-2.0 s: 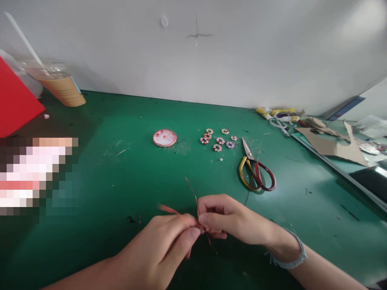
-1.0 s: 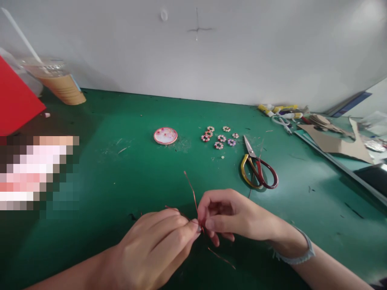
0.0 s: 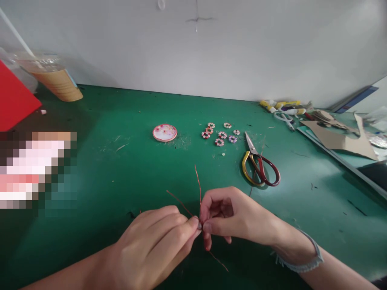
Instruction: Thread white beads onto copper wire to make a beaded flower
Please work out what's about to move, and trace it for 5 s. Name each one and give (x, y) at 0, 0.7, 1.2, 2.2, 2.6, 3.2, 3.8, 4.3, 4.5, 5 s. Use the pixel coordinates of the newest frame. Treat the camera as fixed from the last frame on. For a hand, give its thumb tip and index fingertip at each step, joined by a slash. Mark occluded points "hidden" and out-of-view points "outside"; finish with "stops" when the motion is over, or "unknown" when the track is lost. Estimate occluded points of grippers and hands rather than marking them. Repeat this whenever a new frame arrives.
copper wire with beads: (200, 226) (202, 233) (203, 230) (193, 208) (191, 208) (194, 216) (195, 216) (190, 208) (188, 199) (183, 198)
left hand: (188, 233)/(198, 227) (193, 239)/(198, 236) (194, 228)/(195, 243) (194, 206)/(189, 215) (189, 209)/(191, 216) (182, 218)/(180, 233) (194, 219)/(191, 228) (196, 210)/(195, 212) (191, 198)/(190, 206) (188, 195)/(176, 213)
right hand: (200, 232)/(203, 225) (208, 239)/(208, 237) (212, 230)/(206, 237) (219, 183)/(212, 180) (197, 209)/(194, 217) (201, 218)/(191, 228) (206, 216)/(197, 233) (198, 221)/(195, 230) (194, 228)/(196, 218) (200, 218)/(195, 225)

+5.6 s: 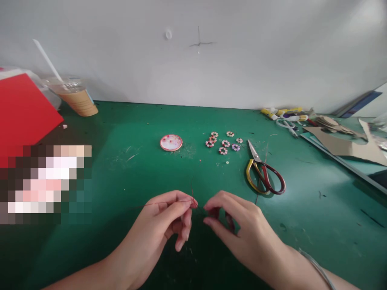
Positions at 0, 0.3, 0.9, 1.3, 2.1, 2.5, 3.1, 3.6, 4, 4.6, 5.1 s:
copper wire with beads: (192, 201) (196, 211) (199, 215) (205, 220) (201, 223) (203, 224) (203, 233) (205, 229) (206, 220) (205, 225) (205, 231)
left hand: (192, 197)/(196, 212) (197, 205)/(192, 228) (197, 214)/(189, 230) (203, 216)/(198, 235) (203, 227)/(202, 237) (203, 227)/(203, 243) (194, 238)/(192, 255) (203, 231)/(204, 237) (202, 222)/(208, 228) (203, 227)/(199, 231) (199, 224)/(200, 237)
right hand: (209, 217)/(206, 220) (200, 234)/(204, 240) (226, 210)/(227, 222) (213, 222)/(205, 224) (208, 225)/(204, 228) (211, 225)/(207, 232) (213, 235)/(204, 242) (214, 226)/(208, 234) (212, 224)/(209, 228) (211, 230)/(201, 218) (213, 232)/(209, 237)

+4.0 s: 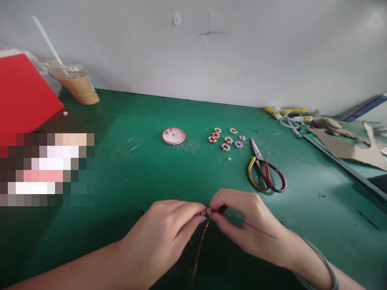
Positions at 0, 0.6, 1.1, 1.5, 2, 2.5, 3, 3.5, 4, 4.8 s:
copper wire with beads: (207, 213) (207, 218) (207, 223) (208, 219) (205, 220) (205, 222) (206, 220) (207, 223) (207, 222) (206, 229)
left hand: (204, 214)/(209, 221) (205, 219)/(201, 222) (201, 216)/(202, 229) (200, 215)/(203, 222) (197, 213)/(196, 223) (193, 226)/(199, 236) (205, 220)/(206, 222) (195, 228)/(206, 223) (201, 226)/(207, 223) (204, 258)/(208, 245)
right hand: (213, 217)/(210, 220) (212, 222)/(204, 211) (214, 224)/(211, 229) (212, 219)/(211, 223) (219, 223)/(210, 230) (218, 223)/(211, 232) (220, 223)/(211, 228) (215, 225)/(207, 225) (219, 227)/(207, 227) (223, 243)/(218, 255)

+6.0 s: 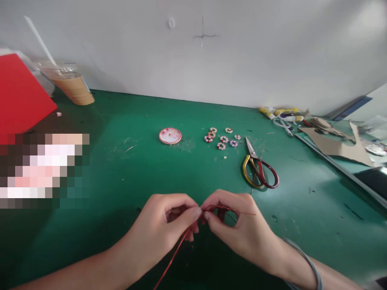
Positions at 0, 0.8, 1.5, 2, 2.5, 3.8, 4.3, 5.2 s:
copper wire with beads: (202, 212) (204, 222) (196, 204) (204, 224) (203, 223) (205, 221) (202, 215) (199, 207)
left hand: (202, 208)/(201, 227) (202, 215)/(199, 232) (197, 203)/(190, 216) (201, 224)/(193, 237) (199, 219)/(193, 234) (199, 222)/(200, 231) (205, 218)/(205, 218) (197, 207)/(204, 220)
right hand: (209, 213)/(201, 218) (207, 225)/(207, 237) (224, 199)/(223, 190) (204, 212)/(226, 232) (225, 189)/(241, 210) (224, 186)/(243, 219) (205, 213)/(211, 216) (202, 211)/(199, 210)

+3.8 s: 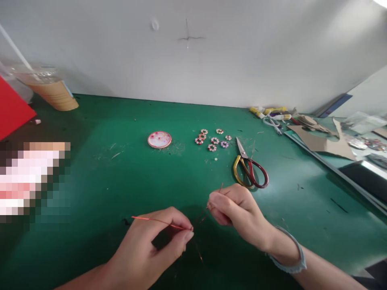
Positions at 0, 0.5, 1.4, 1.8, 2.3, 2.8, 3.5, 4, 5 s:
copper wire with beads: (192, 230) (190, 223) (187, 215) (186, 218) (187, 219) (186, 222) (192, 234) (188, 227) (187, 225)
left hand: (187, 231)/(188, 241) (193, 227)/(193, 227) (185, 215)/(192, 228) (183, 216)/(189, 237) (187, 222)/(196, 233) (186, 226)/(183, 248) (186, 237)/(195, 247) (192, 230)/(199, 242) (190, 228)/(202, 238)
right hand: (210, 193)/(230, 226) (191, 222)/(199, 224) (191, 218)/(187, 218) (193, 223)/(188, 223) (192, 220)/(191, 220) (189, 222)/(189, 226) (181, 225)/(193, 225) (188, 210)/(196, 215) (186, 207)/(191, 214)

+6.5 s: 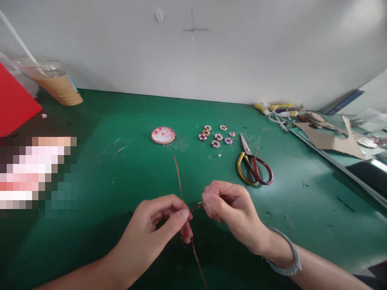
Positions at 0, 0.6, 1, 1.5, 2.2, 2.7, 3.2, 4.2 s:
copper wire with beads: (189, 211) (189, 223) (191, 223) (196, 232) (195, 216) stops
left hand: (188, 211)/(189, 230) (191, 222)/(186, 239) (188, 220)/(187, 238) (201, 242)/(208, 223) (197, 220)/(210, 236) (194, 216)/(198, 225) (194, 218)/(198, 225) (195, 220)/(199, 235)
right hand: (202, 192)/(217, 213) (190, 214)/(209, 241) (208, 192)/(230, 221) (219, 181)/(239, 209) (197, 216)/(200, 215) (197, 216)/(200, 225) (202, 212)/(201, 226) (206, 215)/(200, 227)

